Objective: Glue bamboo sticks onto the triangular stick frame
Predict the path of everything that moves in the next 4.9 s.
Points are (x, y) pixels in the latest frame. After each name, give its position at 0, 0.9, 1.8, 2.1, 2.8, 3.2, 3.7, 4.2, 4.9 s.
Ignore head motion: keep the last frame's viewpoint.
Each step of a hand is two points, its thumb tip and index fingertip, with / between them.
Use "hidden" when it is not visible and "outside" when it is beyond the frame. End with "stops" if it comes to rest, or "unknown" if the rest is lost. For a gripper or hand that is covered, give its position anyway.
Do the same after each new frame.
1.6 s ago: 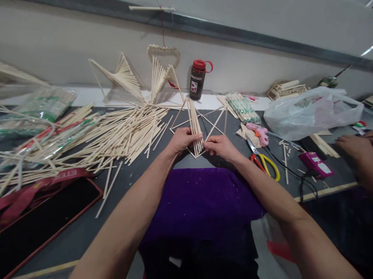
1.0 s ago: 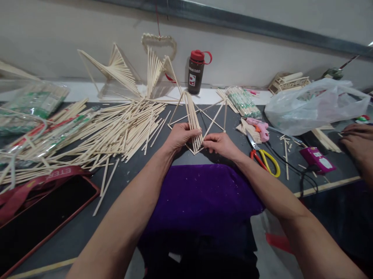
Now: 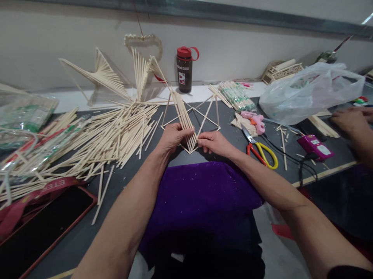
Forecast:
triangular bamboo stick frame: (189, 120) (190, 120) (190, 120) (190, 120) (192, 121) (196, 125) (190, 129) stops
left hand: (195, 132)/(193, 131) (195, 132)/(193, 131) (195, 131)/(192, 131) (193, 129)/(191, 128) (188, 126)/(186, 124) (185, 123)/(186, 120) (180, 122)/(181, 117) (187, 112)/(187, 117) (185, 122)/(185, 119)
right hand: (199, 143)/(197, 146) (199, 143)/(197, 147) (198, 140)/(198, 145) (205, 135)/(206, 142) (216, 125)/(215, 110) (221, 137)/(219, 138) (214, 140)/(209, 139) stops

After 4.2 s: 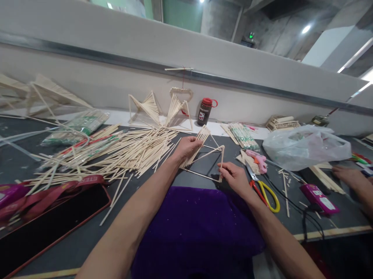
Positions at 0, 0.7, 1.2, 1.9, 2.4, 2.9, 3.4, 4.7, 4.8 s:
left hand: (205, 143)/(203, 146) (201, 149)/(201, 147) (202, 147)/(202, 145) (193, 144)/(193, 142) (208, 155)/(209, 154) (205, 156)/(206, 158) (206, 155)/(206, 157) outside outside

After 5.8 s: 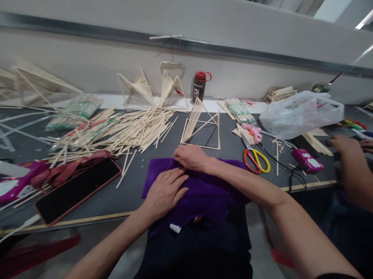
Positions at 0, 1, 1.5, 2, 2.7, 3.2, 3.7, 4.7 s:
single bamboo stick: (126, 169) (126, 169) (126, 169) (126, 169) (126, 169) (126, 169) (143, 163) (177, 151)
right hand: (176, 159)/(178, 158) (174, 161)/(177, 160) (175, 160)/(178, 159) (177, 160)/(179, 160) (178, 161)/(177, 162) (175, 166)/(174, 166) (175, 166)/(175, 167) (182, 136)/(179, 132)

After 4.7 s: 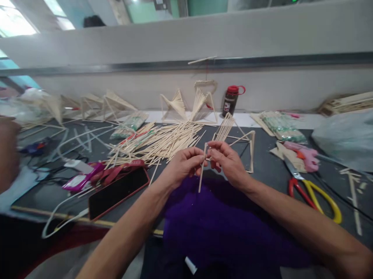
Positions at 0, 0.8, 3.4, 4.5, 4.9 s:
single bamboo stick: (203, 167) (219, 174) hidden (233, 169) (255, 131)
left hand: (207, 157)/(205, 160) (223, 160)/(219, 164) unknown
right hand: (209, 153)/(207, 148) (219, 150)/(215, 152) (252, 206)/(259, 206) (251, 165)/(245, 159) (282, 108)/(279, 113)

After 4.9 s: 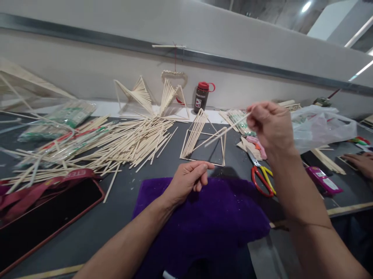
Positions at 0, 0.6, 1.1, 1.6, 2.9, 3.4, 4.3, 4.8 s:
single bamboo stick: (228, 129) (212, 123) (204, 136) (203, 137) (201, 134) stops
left hand: (208, 166)/(213, 169) (187, 146)/(185, 142) (193, 149)/(194, 146) (197, 150)/(195, 151) stops
right hand: (249, 108)/(247, 112) (219, 106)/(223, 107) (210, 117)/(213, 117) (209, 119)/(212, 119) (209, 119)/(210, 117) (209, 119)/(210, 116) (207, 118)/(207, 119) (208, 119)/(208, 120)

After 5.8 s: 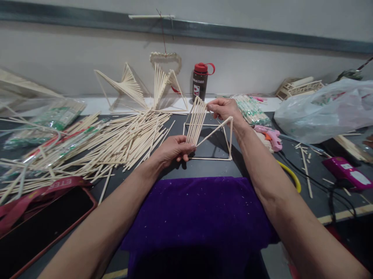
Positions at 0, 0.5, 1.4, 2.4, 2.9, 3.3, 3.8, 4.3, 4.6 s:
triangular bamboo stick frame: (207, 131) (207, 131) (208, 133) (205, 134) (202, 134) (202, 138) (209, 138) stops
single bamboo stick: (200, 127) (200, 127) (200, 128) (231, 103) (221, 123) (218, 125) stops
left hand: (197, 147)/(195, 148) (197, 147)/(195, 149) (195, 148)/(193, 149) (193, 146)/(191, 149) (191, 144)/(188, 150) (192, 147)/(191, 152) (126, 145)/(127, 143) (95, 179)/(100, 175) (111, 187)/(111, 180)
right hand: (207, 106)/(208, 108) (207, 107)/(206, 107) (208, 108)/(209, 109) (249, 94)/(248, 94) (239, 122)/(237, 122) (235, 120)/(234, 121) (229, 120)/(229, 120) stops

